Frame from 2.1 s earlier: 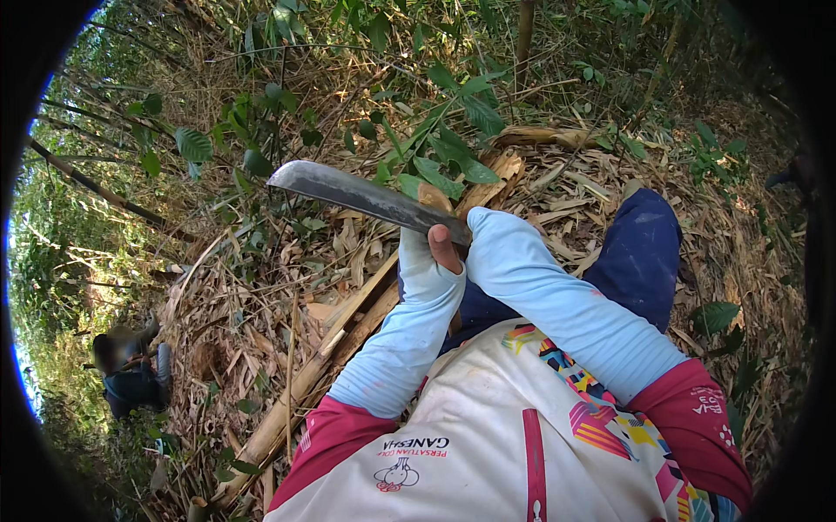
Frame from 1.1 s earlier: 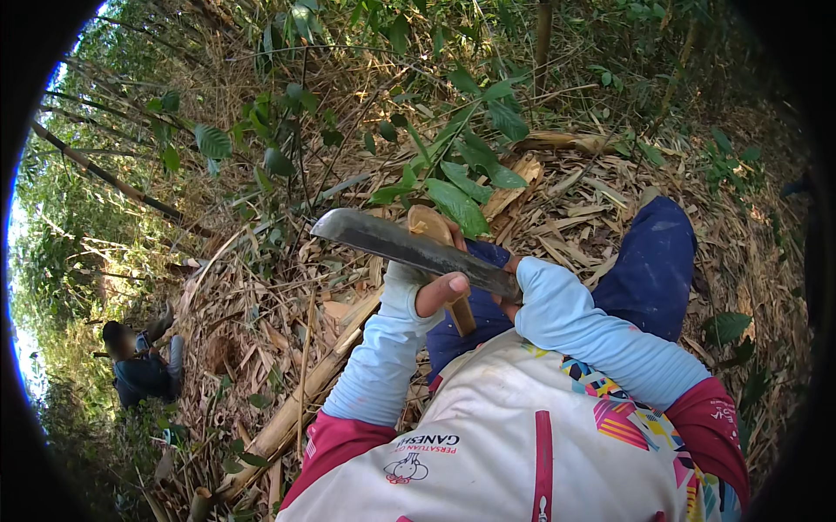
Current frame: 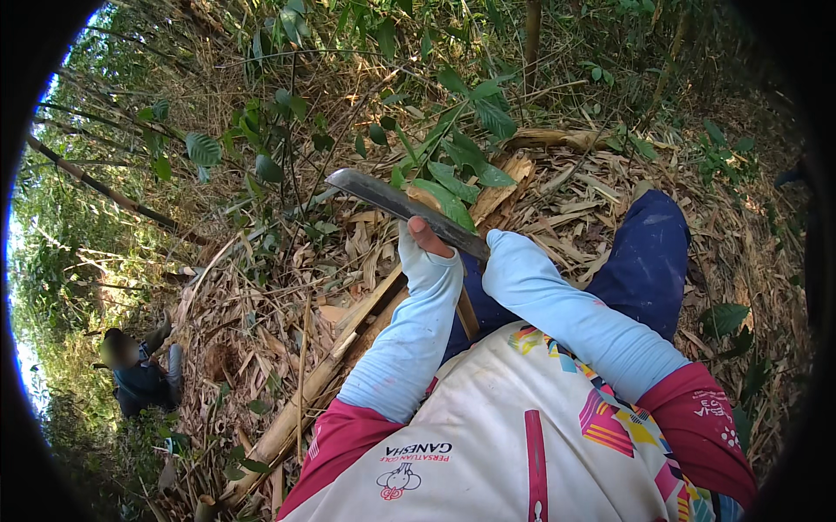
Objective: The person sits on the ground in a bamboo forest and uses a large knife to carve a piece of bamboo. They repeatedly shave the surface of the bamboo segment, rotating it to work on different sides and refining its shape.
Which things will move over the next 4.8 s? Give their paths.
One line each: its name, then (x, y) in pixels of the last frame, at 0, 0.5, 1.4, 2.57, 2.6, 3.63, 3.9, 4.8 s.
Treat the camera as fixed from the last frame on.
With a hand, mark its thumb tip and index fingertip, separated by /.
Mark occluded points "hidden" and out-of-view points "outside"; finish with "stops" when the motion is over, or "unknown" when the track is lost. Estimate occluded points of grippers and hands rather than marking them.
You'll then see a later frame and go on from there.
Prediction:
large machete knife: (421, 217) (425, 169) (516, 202) (538, 199) (541, 189) (576, 204) (560, 171) (551, 95)
carved bamboo scoop: (428, 202) (443, 224) (447, 248) (439, 252) (437, 250) (407, 221) (420, 237) (473, 254)
left hand: (413, 219)/(419, 198) (417, 199)/(435, 200) (452, 257)/(453, 205) (446, 257)/(442, 205) (443, 254)/(438, 205) (417, 254)/(408, 217) (409, 270)/(421, 223) (503, 287)/(483, 237)
right hand: (497, 265)/(494, 251) (470, 238)/(478, 224) (571, 260)/(572, 229) (580, 273)/(582, 243) (579, 273)/(580, 242) (568, 267)/(580, 230) (550, 249)/(559, 203) (526, 205)/(536, 133)

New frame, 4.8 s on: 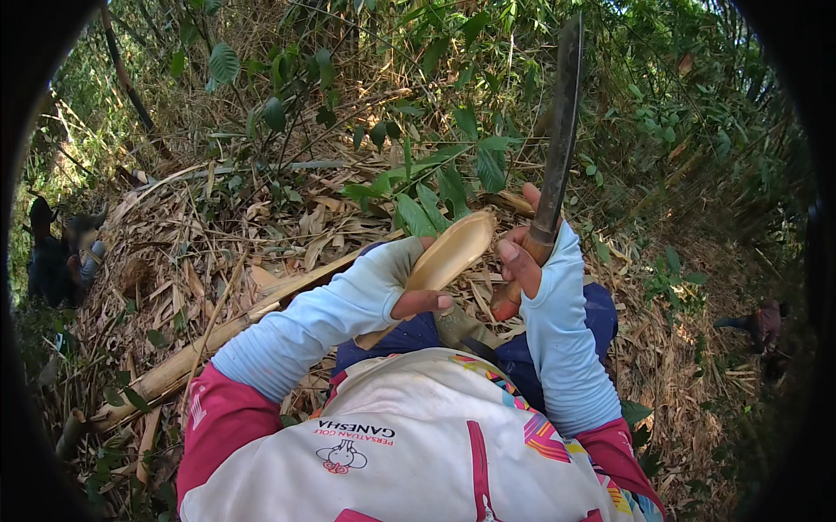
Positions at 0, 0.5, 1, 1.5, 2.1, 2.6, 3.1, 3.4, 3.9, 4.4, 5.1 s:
large machete knife: (556, 170) (547, 204) (532, 210) (530, 212) (517, 218) (508, 222) (498, 226) (494, 227) (486, 232) (408, 297) (421, 301)
carved bamboo scoop: (435, 268) (396, 229) (394, 223) (406, 229) (400, 230) (398, 231) (390, 231) (387, 224) (379, 237) (377, 226) (376, 228)
left hand: (453, 303)/(446, 258) (431, 246)/(414, 218) (426, 242)/(409, 203) (430, 247)/(420, 215) (424, 247)/(415, 224) (421, 247)/(410, 215) (406, 236)/(408, 218) (389, 226)/(407, 215) (314, 210)/(402, 210) (321, 236)/(396, 209) (271, 303)/(389, 212)
right hand: (500, 243)/(528, 193) (501, 289)/(526, 240) (491, 302)/(516, 249) (491, 307)/(515, 255) (483, 314)/(506, 264) (476, 321)/(498, 269) (470, 328)/(490, 271) (468, 330)/(487, 272) (457, 348)/(473, 293) (463, 356)/(465, 324) (478, 357)/(478, 325)

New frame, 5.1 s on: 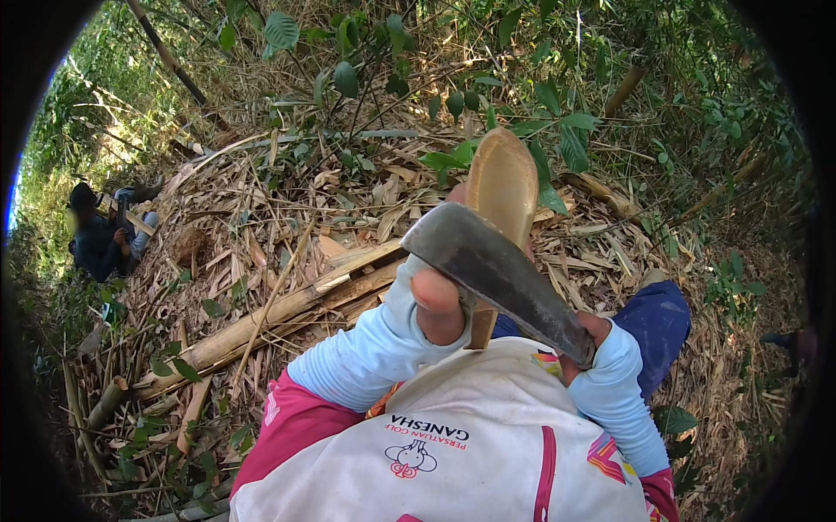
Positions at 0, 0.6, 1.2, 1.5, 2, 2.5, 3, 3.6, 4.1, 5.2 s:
large machete knife: (516, 287) (522, 286) (520, 288) (520, 289) (520, 291) (519, 300) (516, 290) (511, 286) (509, 281) (633, 274)
carved bamboo scoop: (503, 209) (508, 209) (511, 208) (512, 209) (511, 213) (508, 223) (509, 218) (503, 206) (502, 207) (515, 279)
left hand: (386, 300)/(500, 188) (413, 286)/(501, 186) (409, 285)/(500, 185) (415, 287)/(500, 186) (424, 291)/(502, 190) (428, 282)/(487, 203) (439, 260)/(493, 203) (436, 257)/(492, 203) (441, 237)/(497, 207) (534, 246)/(541, 251)
right hand: (566, 352)/(574, 319) (564, 360)/(569, 323) (561, 362)/(567, 324) (559, 354)/(569, 326) (559, 357)/(567, 329) (554, 364)/(559, 339) (550, 359)/(559, 340) (546, 366)/(554, 336) (544, 364)/(554, 339) (659, 335)/(667, 311)

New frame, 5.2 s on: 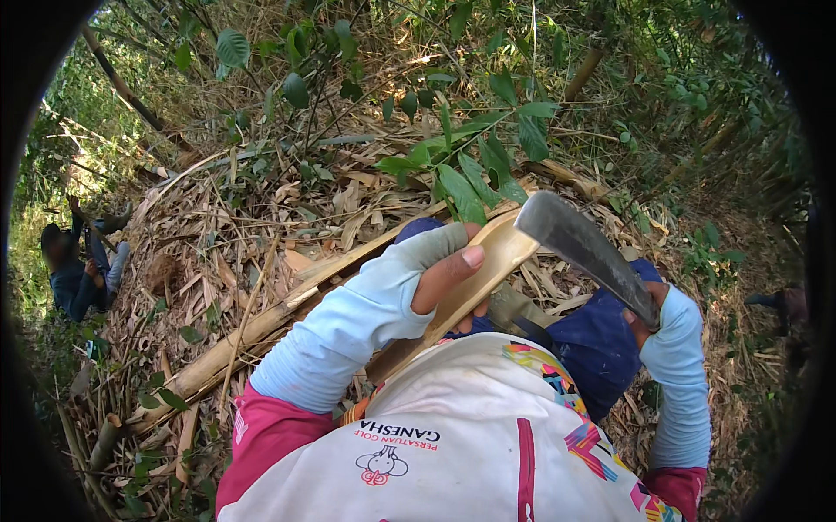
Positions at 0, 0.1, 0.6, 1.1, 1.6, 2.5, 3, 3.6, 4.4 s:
large machete knife: (601, 258) (607, 275) (590, 324) (594, 321) (624, 243) (477, 251) (469, 246) (471, 233) (515, 299)
carved bamboo scoop: (473, 281) (486, 297) (530, 279) (540, 271) (490, 239) (424, 245) (434, 256) (444, 233) (539, 256)
left hand: (487, 246)/(498, 248) (500, 273)/(507, 268) (518, 371)/(520, 286) (538, 345)/(525, 294) (463, 207)/(493, 211) (413, 220)/(424, 230) (419, 226)/(428, 237) (464, 250)/(459, 199) (500, 311)/(532, 285)
right hand: (635, 317)/(641, 293) (660, 320)/(661, 290) (686, 351)/(680, 316) (684, 349)/(678, 315) (603, 348)/(627, 300) (516, 314)/(504, 270) (501, 298)/(493, 261) (557, 272)/(532, 210) (623, 261)/(607, 237)

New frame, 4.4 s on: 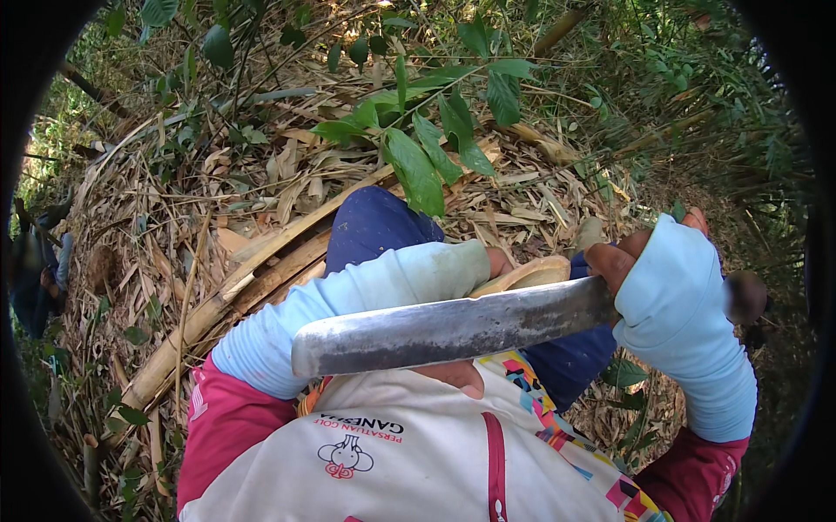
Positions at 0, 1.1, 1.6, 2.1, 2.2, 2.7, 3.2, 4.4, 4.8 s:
large machete knife: (483, 324) (549, 342) (576, 227) (500, 258) (450, 275) (406, 288) (415, 280) (429, 279) (428, 267)
carved bamboo scoop: (520, 279) (511, 327) (448, 299) (380, 255) (362, 265) (343, 245) (354, 228) (379, 224) (390, 220)
left hand: (471, 364)/(504, 305) (469, 429)/(517, 347) (479, 367)/(481, 266) (410, 330)/(393, 173) (391, 344)/(374, 173) (353, 371)/(352, 186) (371, 334)/(360, 181) (406, 284)/(387, 218) (417, 283)/(394, 210)
right hand: (618, 291)/(605, 262) (659, 338)/(650, 302) (634, 312)/(641, 279) (508, 341)/(522, 301) (489, 339)/(497, 305) (482, 333)/(477, 306) (494, 329)/(487, 306) (500, 328)/(493, 297) (487, 323)/(484, 294)

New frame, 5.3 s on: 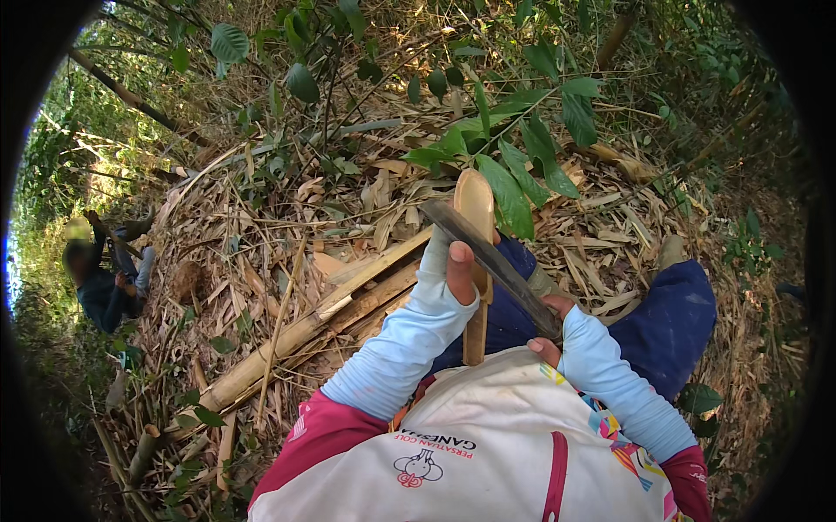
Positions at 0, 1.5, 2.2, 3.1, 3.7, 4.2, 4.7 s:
large machete knife: (503, 271) (484, 269) (473, 260) (507, 308) (508, 325) (506, 316) (496, 291)
carved bamboo scoop: (479, 268) (472, 237) (458, 270) (468, 269) (475, 281) (478, 276) (477, 253)
left hand: (455, 251)/(484, 223) (423, 227)/(459, 221) (400, 220)/(440, 218) (446, 316)/(474, 220) (451, 350)/(485, 232) (437, 335)/(487, 239) (431, 287)/(480, 240)
right hand: (533, 343)/(548, 301) (510, 324)/(540, 323) (503, 308)/(520, 291) (557, 367)/(564, 336) (561, 379)/(564, 350) (556, 371)/(563, 344) (546, 351)/(558, 325)

